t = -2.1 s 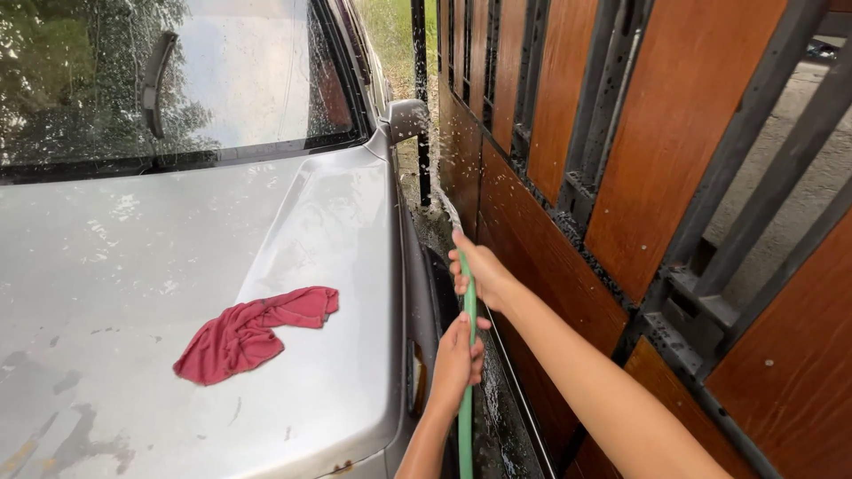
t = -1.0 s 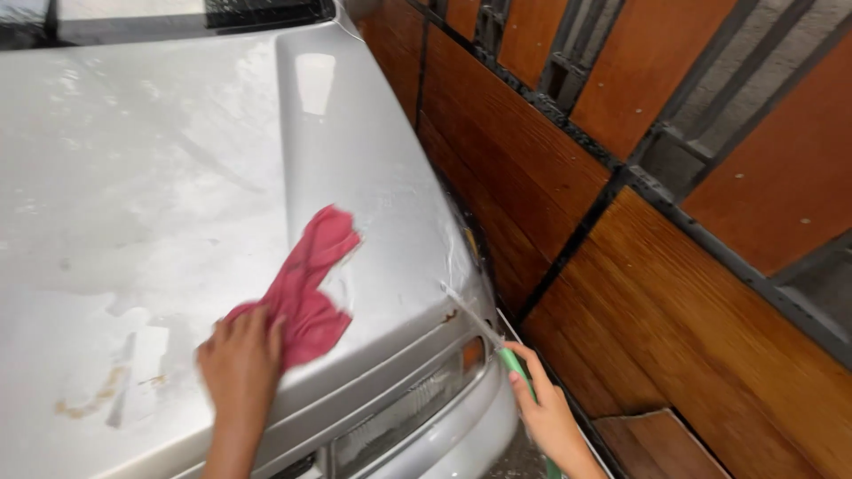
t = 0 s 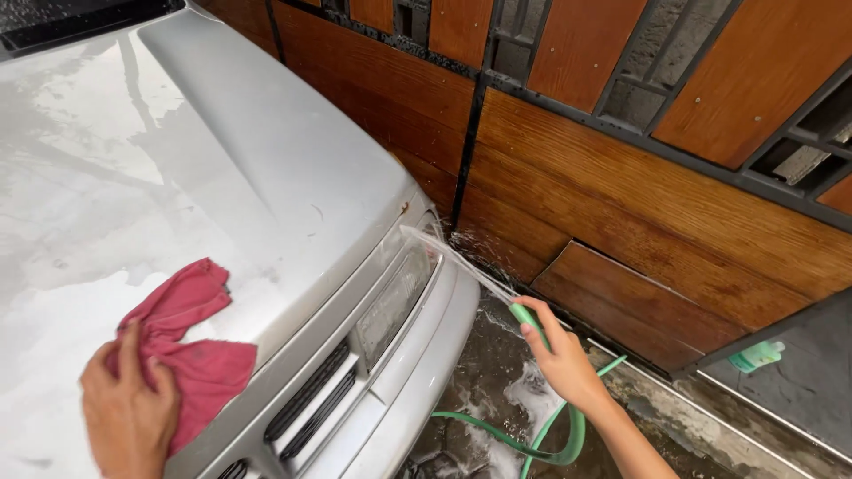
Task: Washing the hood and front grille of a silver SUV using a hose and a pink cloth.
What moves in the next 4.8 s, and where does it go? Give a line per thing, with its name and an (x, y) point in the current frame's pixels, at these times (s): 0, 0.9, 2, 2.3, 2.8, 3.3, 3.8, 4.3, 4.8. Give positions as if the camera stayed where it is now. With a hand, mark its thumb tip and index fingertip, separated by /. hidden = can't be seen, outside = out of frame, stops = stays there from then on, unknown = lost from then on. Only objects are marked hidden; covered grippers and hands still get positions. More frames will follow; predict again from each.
pink cloth: (184, 349) (184, 228) (265, 206) (172, 179) outside (220, 176) (277, 254) (25, 205) (260, 183)
green garden hose: (530, 323) (346, 239) (395, 262) (396, 259) (340, 262) (350, 251) (350, 270) (353, 270) (368, 263)
left hand: (157, 360)/(135, 335) (193, 215)/(150, 187) (283, 202)/(260, 170) (179, 175)/(157, 143) outside (251, 171)/(219, 148) (299, 259)/(299, 226) (43, 199)/outside (287, 177)/(262, 154)
right hand: (523, 324)/(516, 305) (335, 237)/(336, 219) (384, 261)/(389, 248) (386, 259)/(392, 243) (329, 261)/(335, 246) (337, 250)/(345, 236) (339, 270)/(346, 254) (343, 271)/(349, 252) (357, 262)/(363, 246)

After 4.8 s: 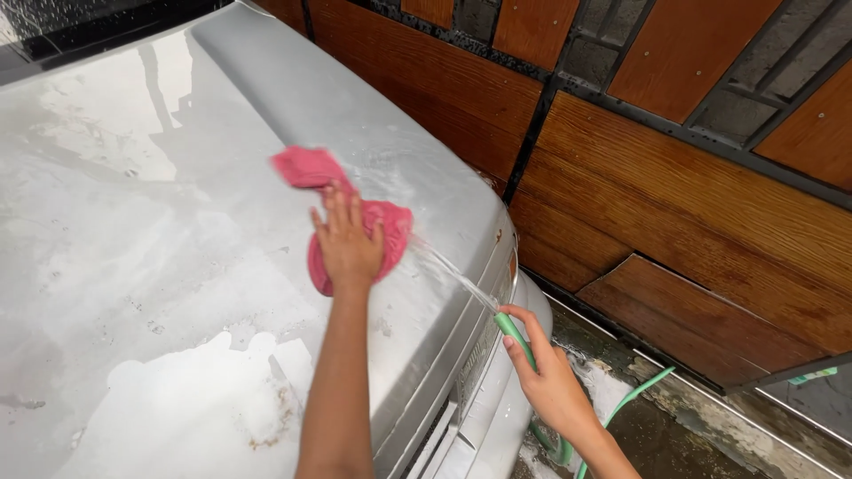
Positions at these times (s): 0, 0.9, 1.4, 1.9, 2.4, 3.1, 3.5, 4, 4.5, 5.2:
pink cloth: (349, 224) (9, 342) (274, 241) (271, 256) (103, 300) (415, 293) (336, 360) (325, 261) (447, 301) (451, 358)
green garden hose: (514, 335) (481, 348) (450, 291) (495, 277) (511, 332) (551, 386) (523, 412) (564, 413) (566, 429) (594, 436)
left hand: (377, 216)/(347, 188) (34, 332)/outside (317, 237)/(283, 202) (290, 252)/(271, 210) (133, 287)/(68, 268) (437, 304)/(423, 263) (348, 360)/(345, 310) (355, 256)/(324, 223) (470, 317)/(468, 274) (467, 372)/(484, 332)
right hand: (505, 337)/(500, 311) (471, 349)/(467, 323) (443, 294)/(435, 266) (488, 279)/(482, 253) (504, 335)/(498, 309) (546, 385)/(542, 365) (516, 416)/(510, 392) (558, 413)/(555, 392) (560, 427)/(558, 405) (587, 436)/(586, 417)

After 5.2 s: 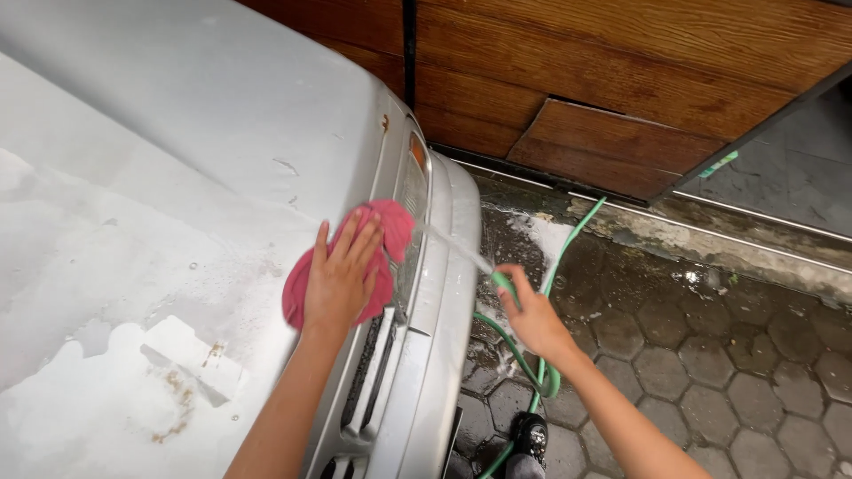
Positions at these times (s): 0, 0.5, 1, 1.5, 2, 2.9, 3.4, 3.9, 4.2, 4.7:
pink cloth: (354, 263) (373, 261) (311, 242) (4, 223) (106, 290) (66, 169) outside outside outside (238, 256)
green garden hose: (506, 289) (511, 294) (474, 278) (421, 245) (337, 245) (319, 239) (277, 276) (252, 312) (266, 302) (333, 292)
left hand: (375, 271)/(381, 228) (391, 277)/(399, 240) (285, 240)/(293, 202) outside (162, 290)/(97, 251) (76, 155)/(30, 120) outside outside (50, 336)/outside (265, 260)/(236, 219)
right hand: (499, 291)/(498, 274) (504, 295)/(502, 282) (466, 279)/(465, 262) (411, 247)/(407, 226) (329, 249)/(327, 215) (312, 247)/(314, 217) (266, 286)/(269, 257) (238, 322)/(237, 293) (253, 312)/(252, 278) (326, 303)/(326, 272)

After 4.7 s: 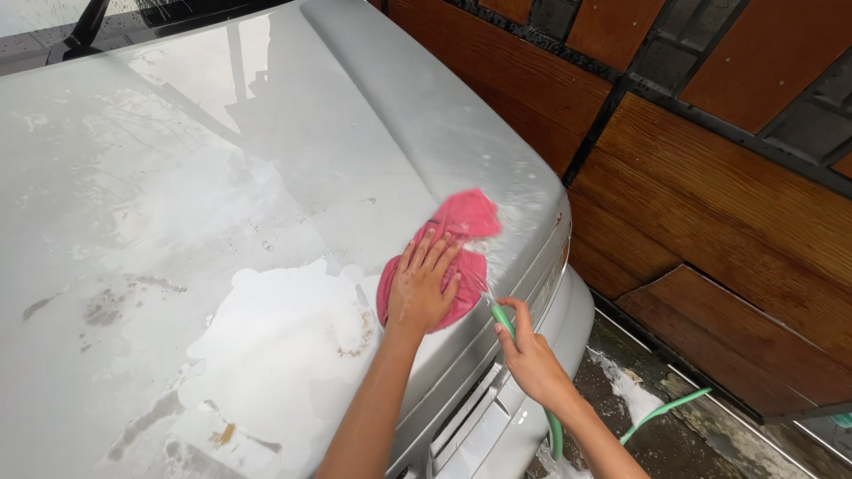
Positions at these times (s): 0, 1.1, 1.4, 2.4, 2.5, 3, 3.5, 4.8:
pink cloth: (439, 263) outside outside outside outside outside outside outside
green garden hose: (503, 321) outside outside outside outside outside outside outside
left hand: (456, 275)/(451, 238) outside outside/(105, 477) outside outside outside outside outside
right hand: (498, 325)/(501, 303) outside outside outside outside outside outside outside

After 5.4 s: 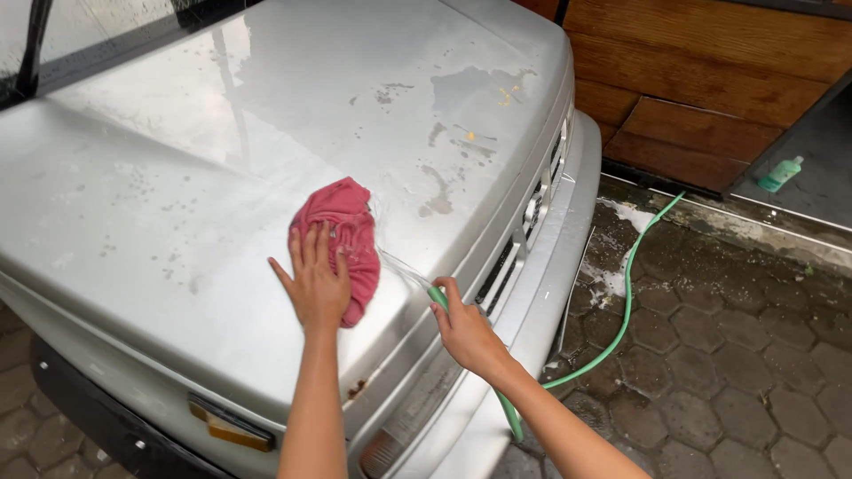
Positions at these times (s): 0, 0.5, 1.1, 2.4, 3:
pink cloth: (335, 247) (233, 233) (293, 245) (337, 315) (363, 315)
green garden hose: (439, 299) (438, 274) (381, 317) (527, 422) (547, 410)
left hand: (340, 249)/(323, 222) (235, 230)/(214, 206) (327, 253)/(303, 224) (341, 339)/(333, 303) (374, 354)/(366, 315)
right hand: (434, 303)/(437, 288) (428, 278)/(438, 261) (370, 318)/(379, 303) (521, 415)/(525, 420) (545, 401)/(552, 407)

